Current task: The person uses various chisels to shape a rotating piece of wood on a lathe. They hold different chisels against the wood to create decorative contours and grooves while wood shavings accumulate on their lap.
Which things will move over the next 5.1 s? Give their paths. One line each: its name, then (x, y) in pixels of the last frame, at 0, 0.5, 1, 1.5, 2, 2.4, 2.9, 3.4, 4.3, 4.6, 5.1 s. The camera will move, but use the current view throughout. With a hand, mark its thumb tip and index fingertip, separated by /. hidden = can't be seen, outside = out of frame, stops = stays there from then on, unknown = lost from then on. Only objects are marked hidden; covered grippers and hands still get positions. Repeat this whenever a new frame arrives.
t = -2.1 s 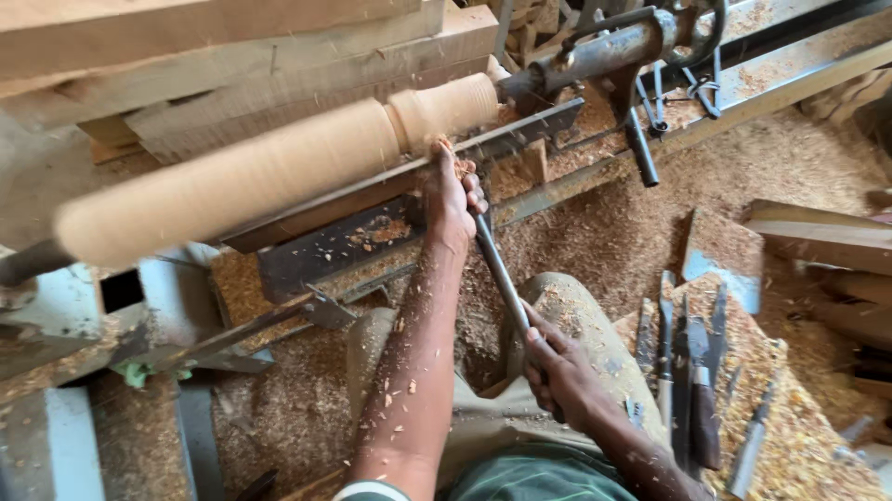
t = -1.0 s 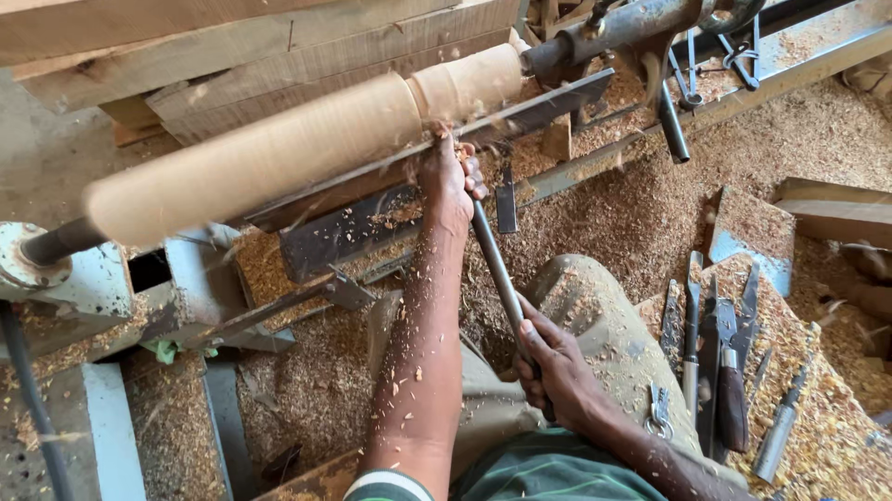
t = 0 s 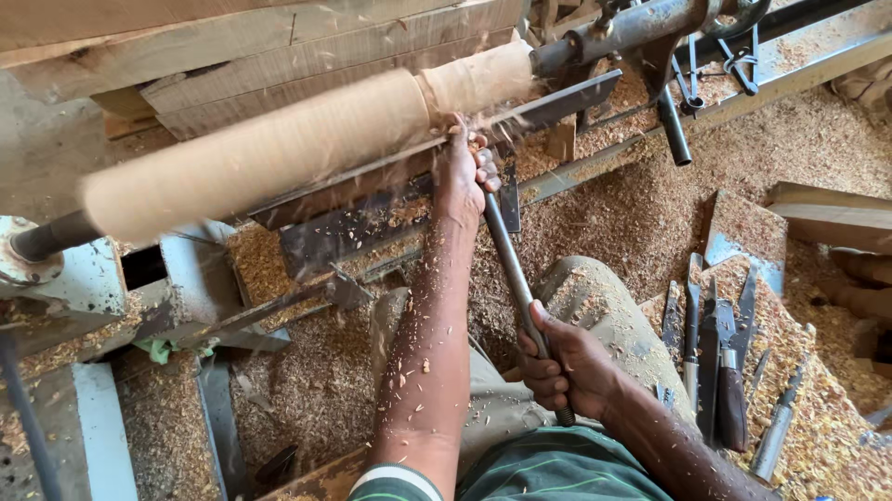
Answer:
long round steel gouge: (511, 267) (503, 277) (513, 270) (536, 259) (528, 265) (514, 267) (493, 270) (494, 266) (488, 278) (516, 282) (545, 268)
left hand: (457, 123)/(482, 143) (455, 116)/(484, 145) (463, 108)/(493, 139) (488, 102)/(513, 130) (465, 112)/(493, 137) (453, 115)/(483, 140) (428, 126)/(461, 145) (433, 133)/(468, 144) (436, 119)/(474, 139) (469, 112)/(504, 137) (503, 104)/(539, 125)
right hand: (541, 302)/(538, 349) (536, 303)/(532, 354) (548, 294)/(544, 344) (561, 286)/(552, 333) (547, 292)/(540, 340) (537, 298)/(533, 347) (522, 304)/(520, 351) (523, 311)/(525, 351) (535, 299)/(536, 345) (564, 292)/(562, 338) (594, 286)/(581, 324)

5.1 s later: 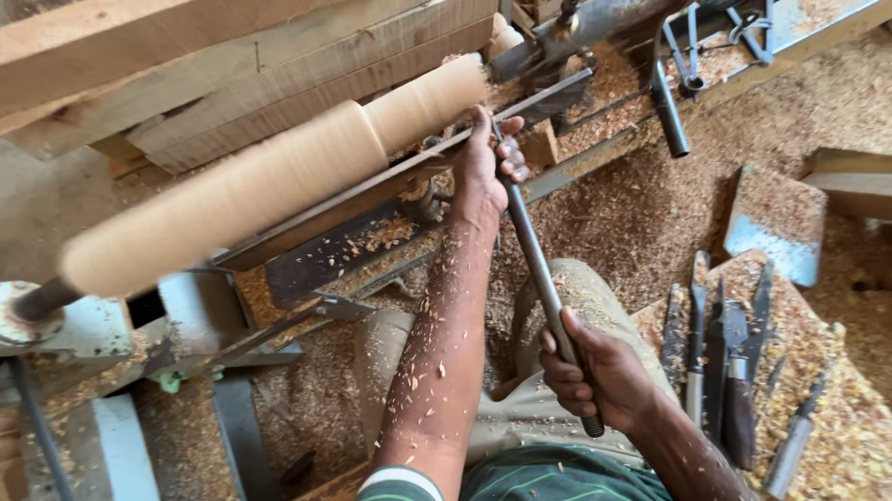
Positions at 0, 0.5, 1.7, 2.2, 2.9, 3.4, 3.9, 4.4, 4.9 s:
long round steel gouge: (539, 273) (570, 266) (529, 306) (789, 381) (784, 363) stops
flat dark steel chisel: (715, 362) (715, 362) (715, 362) (715, 362) (729, 400) (629, 302) (481, 276) (478, 261) (475, 266)
left hand: (476, 110)/(518, 128) (485, 101)/(530, 120) (435, 155)/(478, 172) unknown
right hand: (573, 310)/(558, 352) (605, 298)/(598, 339) (545, 342)/(547, 366) (780, 420)/(763, 427) (707, 318)/(710, 313) (613, 277)/(619, 261) (516, 332)/(511, 270) (495, 297)/(496, 245) (490, 302)/(492, 253)

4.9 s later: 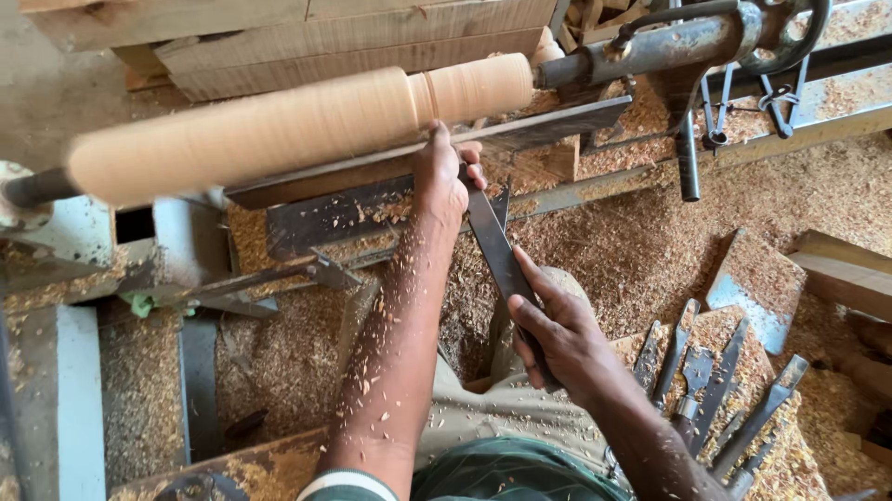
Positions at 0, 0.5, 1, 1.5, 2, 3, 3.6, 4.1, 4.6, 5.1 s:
flat dark steel chisel: (502, 264) (499, 256) (482, 264) (460, 267) (532, 250) (520, 252) (504, 260) (534, 237) (539, 239) (465, 270)
left hand: (431, 122)/(463, 139) (430, 121)/(470, 145) (443, 119)/(466, 130) (423, 139)/(443, 147) (459, 110)/(497, 136) (426, 119)/(458, 134) (429, 115)/(468, 140) (430, 125)/(468, 138) (421, 135)/(471, 148) (450, 123)/(477, 154)
right hand: (513, 302)/(520, 256) (514, 301)/(519, 253) (489, 311)/(504, 254) (486, 298)/(492, 260) (544, 285)/(546, 236) (550, 280)/(541, 232) (529, 288)/(525, 238) (581, 272)/(562, 224) (581, 267)/(556, 221) (459, 317)/(484, 252)

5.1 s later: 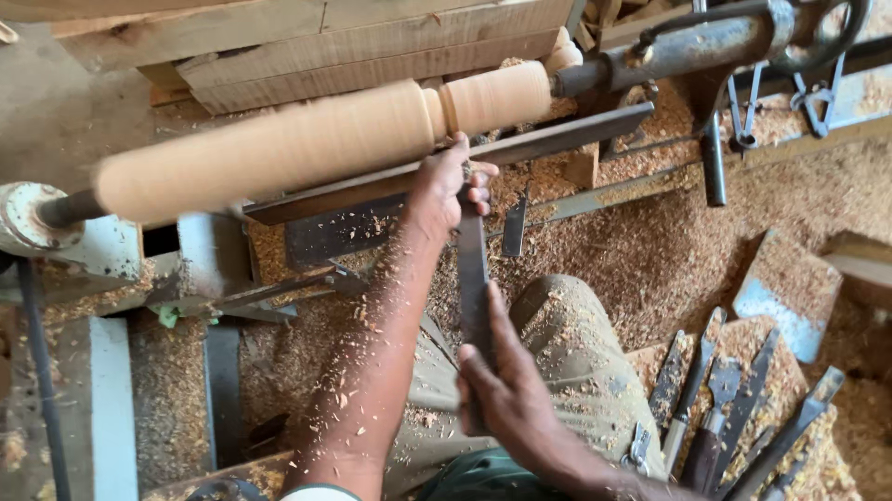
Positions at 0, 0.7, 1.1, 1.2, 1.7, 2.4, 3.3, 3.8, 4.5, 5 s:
flat dark steel chisel: (474, 289) (540, 268) (455, 284) (464, 284) (495, 286) (497, 292) (562, 268) (614, 255) (614, 256) (621, 245)
left hand: (462, 134)/(489, 166) (456, 132)/(482, 148) (479, 139)/(490, 151) (479, 142)/(490, 156) (474, 135)/(500, 159) (470, 140)/(503, 171) (528, 113)/(547, 135) (521, 111)/(542, 126) (522, 117)/(539, 130) (517, 117)/(530, 121)
right hand: (466, 350)/(494, 278) (554, 316)/(556, 257) (434, 360)/(473, 271) (447, 362)/(486, 282) (496, 347)/(517, 281) (512, 362)/(526, 294) (583, 319)/(596, 264) (653, 290)/(641, 242) (657, 292)/(643, 240) (663, 275)/(645, 230)

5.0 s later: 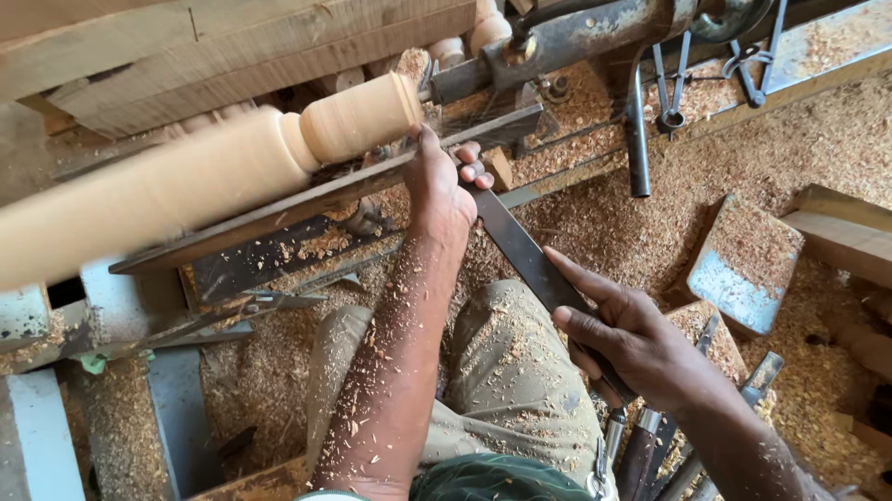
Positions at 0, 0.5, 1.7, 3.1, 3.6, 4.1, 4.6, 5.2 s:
flat dark steel chisel: (531, 264) (514, 272) (543, 265) (535, 265) (489, 296) (522, 265) (554, 236) (486, 288)
left hand: (416, 128)/(434, 129) (421, 122)/(441, 130) (405, 141)/(448, 151) (415, 137)/(449, 148) (426, 132)/(449, 149) (418, 136)/(464, 154) (410, 139)/(445, 151) (395, 139)/(436, 153)
right hand: (554, 310)/(549, 249) (531, 335)/(533, 267) (585, 317)/(568, 263) (585, 329)/(568, 271) (495, 368)/(512, 300) (559, 330)/(552, 270) (615, 278)/(575, 233) (500, 352)/(506, 284)

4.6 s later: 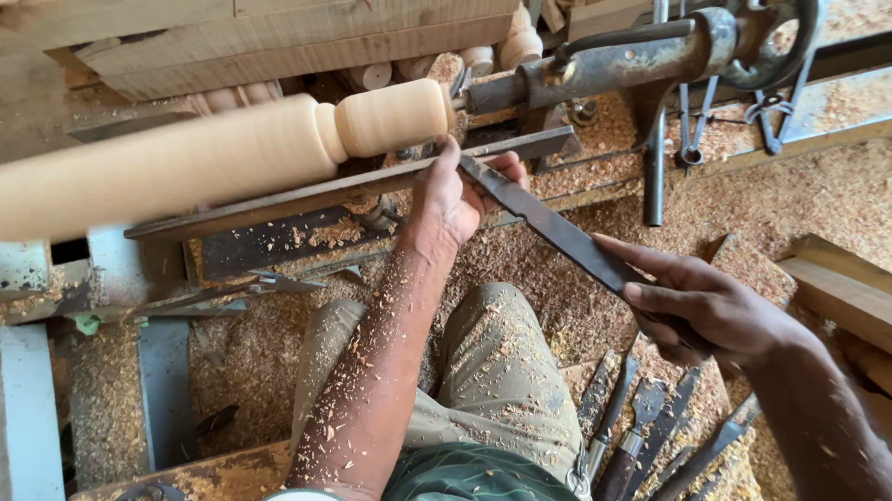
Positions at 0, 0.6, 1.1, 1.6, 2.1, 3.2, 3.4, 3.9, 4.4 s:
flat dark steel chisel: (574, 246) (501, 289) (513, 278) (519, 287) (509, 293) (505, 291) (471, 296) (511, 282) (507, 288)
left hand: (444, 135)/(476, 151) (429, 133)/(465, 151) (427, 131)/(458, 145) (435, 134)/(461, 142) (434, 140)/(463, 155) (435, 133)/(458, 139) (454, 130)/(473, 139) (435, 129)/(454, 133) (446, 130)/(479, 151)
right hand: (632, 293)/(595, 245) (514, 351)/(523, 286) (530, 336)/(533, 275) (526, 342)/(530, 283) (523, 357)/(536, 295) (508, 356)/(522, 293) (455, 374)/(484, 308) (517, 343)/(529, 277) (510, 354)/(527, 289)

